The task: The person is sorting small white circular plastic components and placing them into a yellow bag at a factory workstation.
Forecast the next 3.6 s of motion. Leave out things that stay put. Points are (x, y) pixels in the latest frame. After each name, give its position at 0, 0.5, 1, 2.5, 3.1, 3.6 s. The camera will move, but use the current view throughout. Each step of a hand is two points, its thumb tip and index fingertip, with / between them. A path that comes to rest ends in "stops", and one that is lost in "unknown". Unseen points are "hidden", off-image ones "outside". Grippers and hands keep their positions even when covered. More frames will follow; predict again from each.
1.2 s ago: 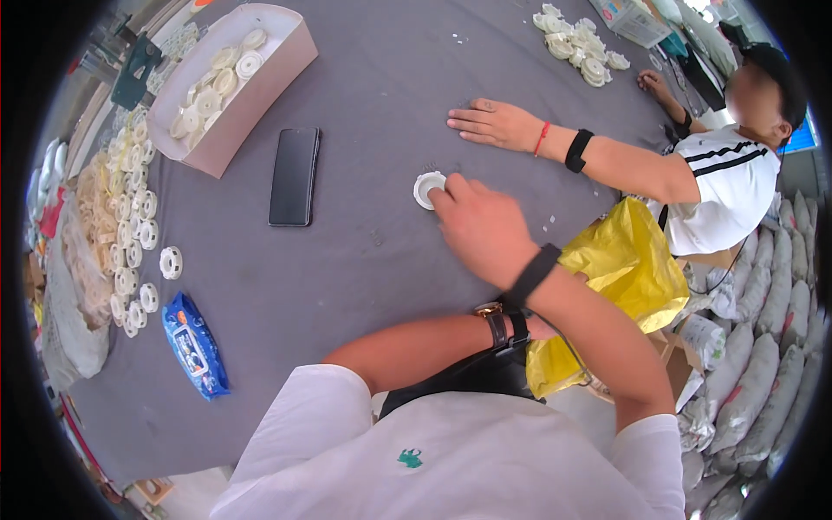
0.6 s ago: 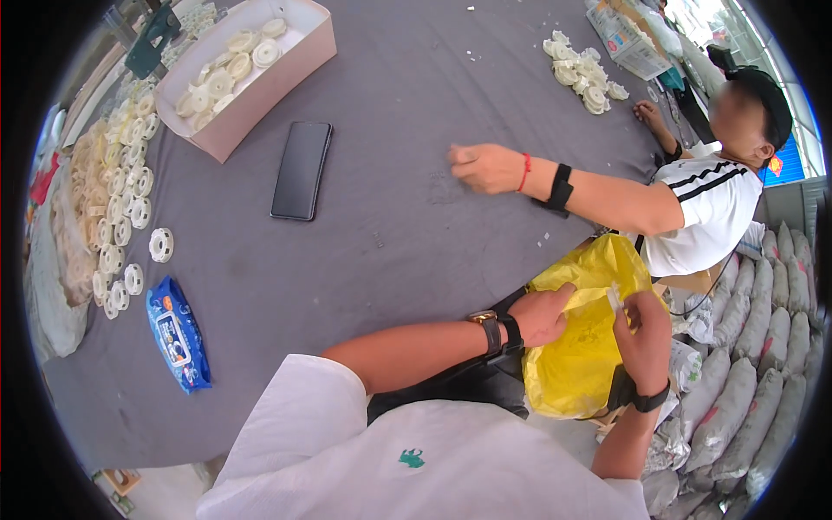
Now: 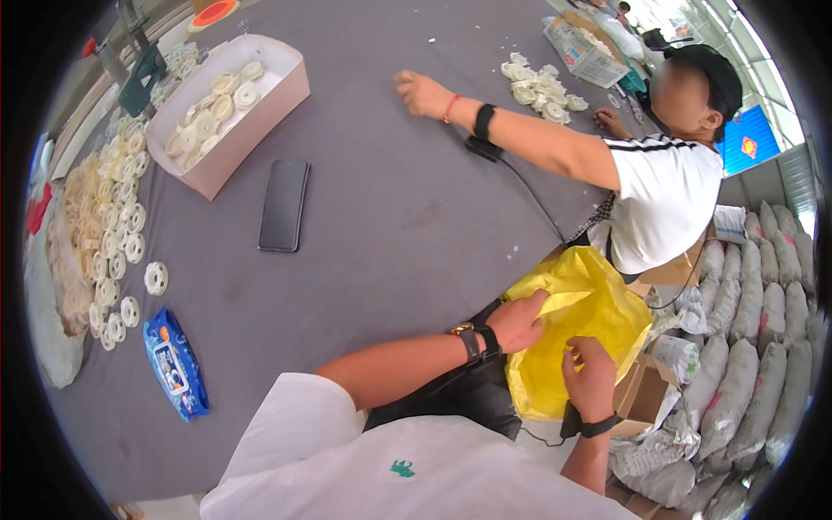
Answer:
yellow plastic bag: (578, 325) (581, 318) (581, 314) (572, 307) (571, 328) (571, 333)
large white plastic disc: hidden hidden hidden (491, 127) (412, 182) (412, 182)
chunky cream plastic component: hidden hidden hidden (480, 102) (458, 106) (458, 106)
left hand: (541, 322)/(543, 298) (536, 322)/(540, 299) (536, 322)/(541, 298) (540, 338)/(546, 317) (540, 338)/(546, 318) (537, 337)/(543, 326)
right hand: (568, 354)/(572, 346) (537, 371)/(539, 363) (533, 365)/(537, 357) (500, 112)/(496, 99) (519, 209)/(506, 179) (509, 239)/(509, 206)

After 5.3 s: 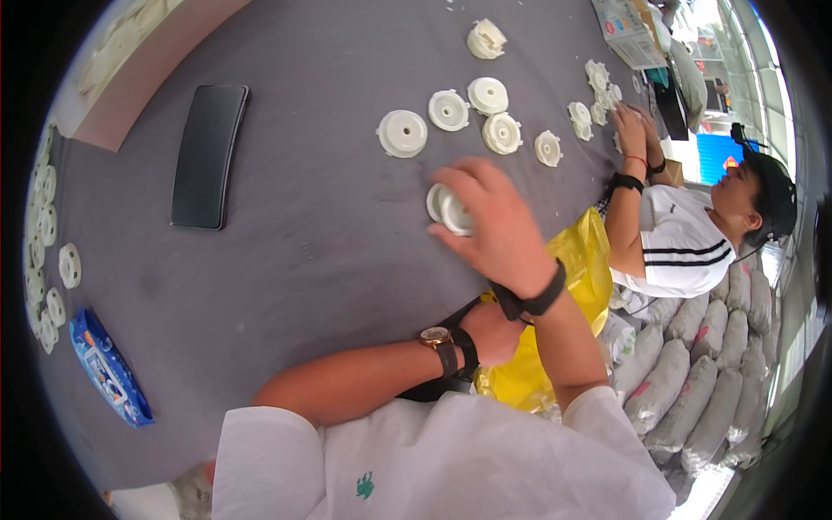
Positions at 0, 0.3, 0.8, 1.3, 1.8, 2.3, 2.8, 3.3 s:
yellow plastic bag: (546, 318) (534, 334) (530, 337) (544, 330) (535, 337) (532, 323) (531, 328) (532, 318)
stack of white plastic components: (458, 209) (544, 132) (559, 144) (587, 302) hidden hidden hidden hidden
cream round plastic component: (502, 131) (502, 131) (537, 140) hidden hidden hidden hidden hidden
white round plastic component: (487, 94) (487, 94) (487, 94) (487, 94) (487, 94) (518, 85) (528, 100) (537, 34)
left hand: (508, 338)/(508, 335) (514, 333)/(527, 312) (511, 334)/(527, 310) (519, 316)/(523, 286) (521, 312)/(524, 283) (524, 316)/(528, 287) stops
right hand: (467, 213)/(466, 177) (514, 146)/(535, 112) (548, 147)/(556, 121) (582, 326)/(585, 284) (556, 231)/(559, 195) (510, 105)/(504, 70) (513, 119)/(508, 83) (522, 45)/(516, 16)

